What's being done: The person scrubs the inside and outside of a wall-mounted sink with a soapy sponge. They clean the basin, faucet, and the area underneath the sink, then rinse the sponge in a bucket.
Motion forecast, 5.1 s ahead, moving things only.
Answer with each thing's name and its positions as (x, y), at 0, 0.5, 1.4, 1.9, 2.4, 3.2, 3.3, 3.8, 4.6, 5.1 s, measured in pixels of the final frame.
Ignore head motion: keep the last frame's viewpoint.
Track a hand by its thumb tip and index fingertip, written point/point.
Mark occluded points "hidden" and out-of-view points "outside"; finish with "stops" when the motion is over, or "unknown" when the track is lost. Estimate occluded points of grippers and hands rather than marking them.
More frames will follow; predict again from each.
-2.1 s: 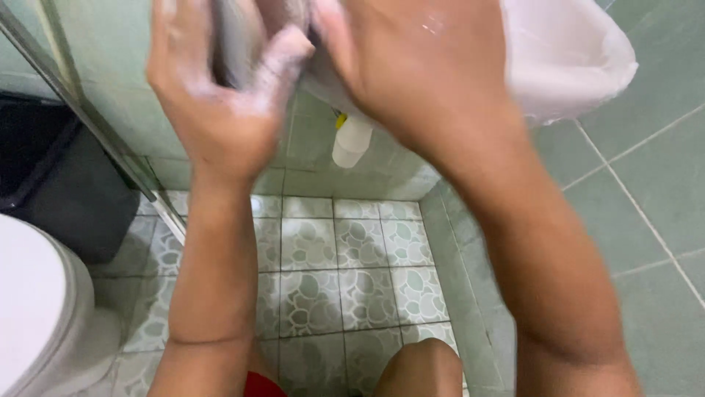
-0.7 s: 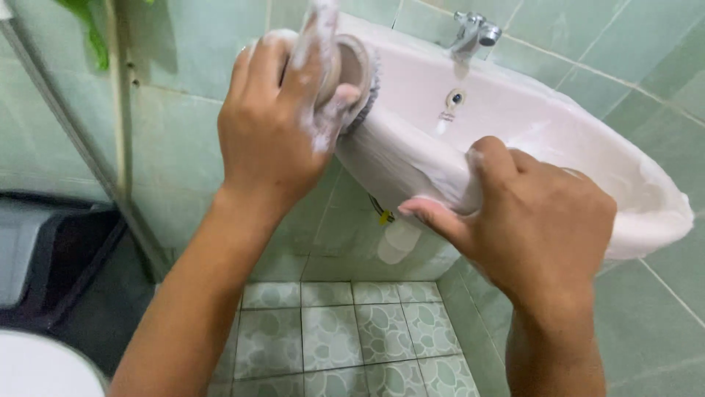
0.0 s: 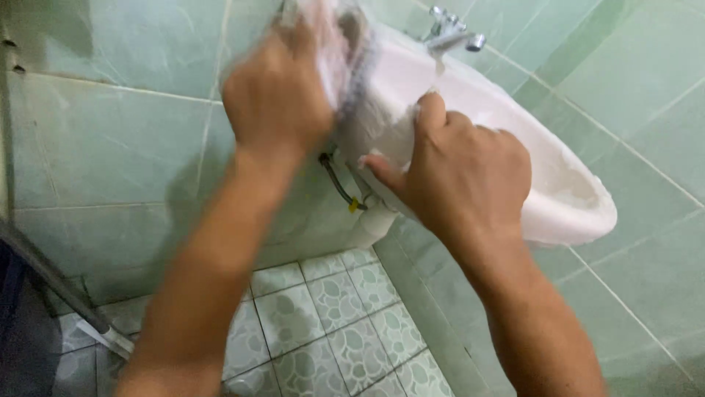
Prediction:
soapy grey scrub brush: (348, 61) (354, 126) (332, 146) (281, 101) (289, 112) (287, 111) (301, 137) (301, 150) (307, 149) (282, 123)
left hand: (318, 52)/(300, 24) (323, 105)/(298, 62) (330, 144)/(303, 111) (267, 97)/(244, 84) (275, 121)/(255, 95) (273, 106)/(248, 90) (291, 129)/(272, 116) (285, 161)/(265, 132) (294, 154)/(278, 135) (387, 179)/(370, 171)
right hand: (365, 152)/(440, 125) (367, 149)/(417, 117) (403, 181)/(444, 123) (393, 190)/(423, 115) (385, 178)/(419, 123) (432, 165)/(489, 169) (425, 158)/(480, 173) (413, 149)/(465, 169) (431, 157)/(494, 156) (447, 201)/(472, 192)

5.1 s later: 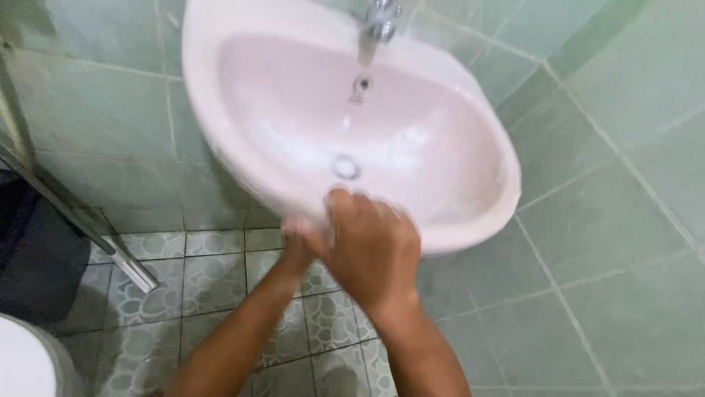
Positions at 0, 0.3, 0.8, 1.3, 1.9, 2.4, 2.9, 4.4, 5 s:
soapy grey scrub brush: (220, 109) (174, 94) outside (227, 29) (302, 115) (277, 147) outside (397, 78) (431, 73)
left hand: (310, 174)/(309, 160) (179, 101)/(152, 67) outside (253, 43)/(221, 11) (220, 86)/(186, 52) (213, 41)/(163, 8) (209, 50)/(158, 24) (223, 49)/outside (240, 44)/outside
right hand: (313, 216)/(338, 213) (310, 226)/(347, 214) (219, 188)/(253, 166) (231, 121)/(262, 80) (298, 150)/(289, 131) (280, 157)/(281, 130) outside (389, 80)/(423, 83) (416, 77)/(450, 77)

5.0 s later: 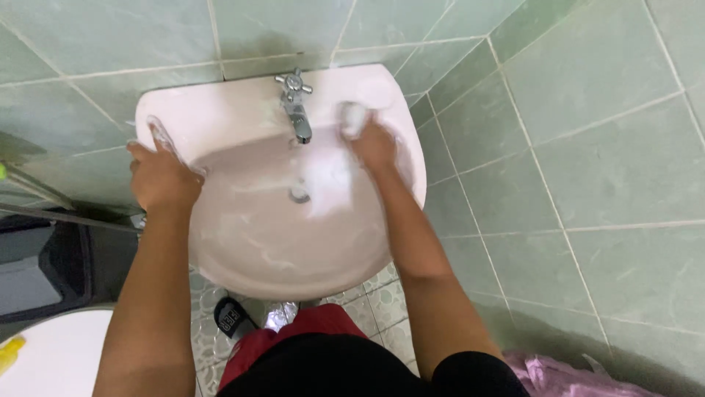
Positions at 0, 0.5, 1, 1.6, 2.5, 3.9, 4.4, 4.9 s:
soapy grey scrub brush: (354, 121) (383, 117) (374, 119) (376, 123) (310, 147) (238, 233) (233, 229) (225, 206)
left hand: (201, 173)/(147, 123) (192, 180)/(167, 122) (194, 176)/(161, 120) (202, 175)/(169, 120) (179, 199)/(140, 168) (177, 196)/(141, 169) (171, 190)/(136, 158) (187, 188)/(147, 162)
right hand: (341, 134)/(372, 116) (361, 124)/(393, 111) (354, 126)/(391, 116) (361, 129)/(392, 125) (293, 155)/(329, 144) (242, 241)/(244, 209) (240, 241)/(249, 205) (232, 223)/(243, 185)

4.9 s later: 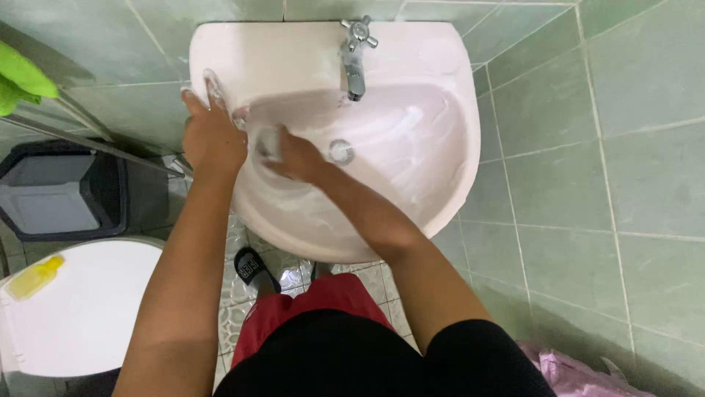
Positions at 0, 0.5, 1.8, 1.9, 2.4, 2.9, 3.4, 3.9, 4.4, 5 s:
soapy grey scrub brush: (270, 147) (411, 105) (432, 112) (439, 137) (274, 127) (349, 208) (418, 218) (475, 80) (468, 93) (323, 242)
left hand: (240, 119)/(203, 85) (248, 112)/(206, 83) (249, 104)/(206, 67) (250, 102)/(203, 70) (214, 116)/(218, 99) (244, 149)/(232, 116) (250, 151)/(231, 115) (257, 162)/(236, 131) (252, 196)/(222, 182) (255, 245)/(235, 220)
right hand: (275, 165)/(290, 127) (407, 122)/(421, 101) (448, 114)/(445, 106) (453, 148)/(454, 140) (256, 145)/(291, 122) (343, 212)/(353, 204) (414, 237)/(439, 217) (467, 96)/(491, 80) (465, 114)/(478, 88) (330, 267)/(341, 231)

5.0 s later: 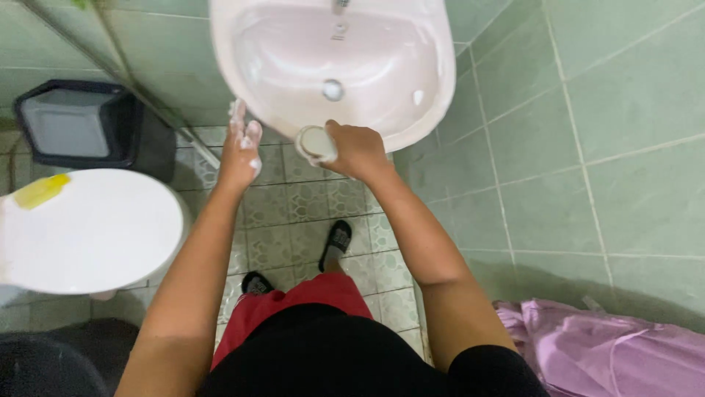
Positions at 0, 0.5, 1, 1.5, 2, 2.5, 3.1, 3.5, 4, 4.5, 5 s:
soapy grey scrub brush: (316, 143) (241, 85) outside outside (332, 109) (357, 78) stops
left hand: (255, 124)/(241, 104) (230, 139)/(207, 120) (256, 68)/(226, 35) (256, 50)/(225, 27) (260, 46)/(256, 13) (259, 45)/(257, 17) (255, 41)/(245, 10) (331, 74)/(317, 45) (322, 92)/(319, 92) (345, 55)/(349, 53) (322, 79)/(315, 48)
right hand: (319, 160)/(333, 133) (243, 98)/(259, 71) outside outside (326, 122)/(344, 105) outside outside (321, 49)/(316, 43) (337, 45)/(332, 55) (367, 50)/(359, 46) (337, 79)/(331, 76)

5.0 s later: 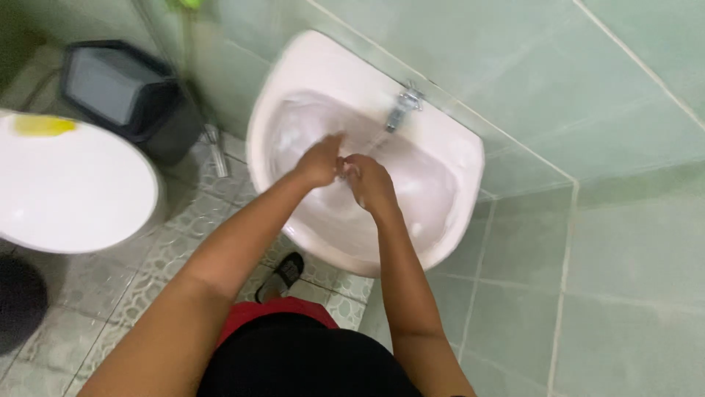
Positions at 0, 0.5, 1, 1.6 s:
left hand: (336, 164)/(345, 137) (8, 301)/(24, 286) outside outside
right hand: (346, 175)/(344, 169) (6, 301)/(4, 293) outside outside

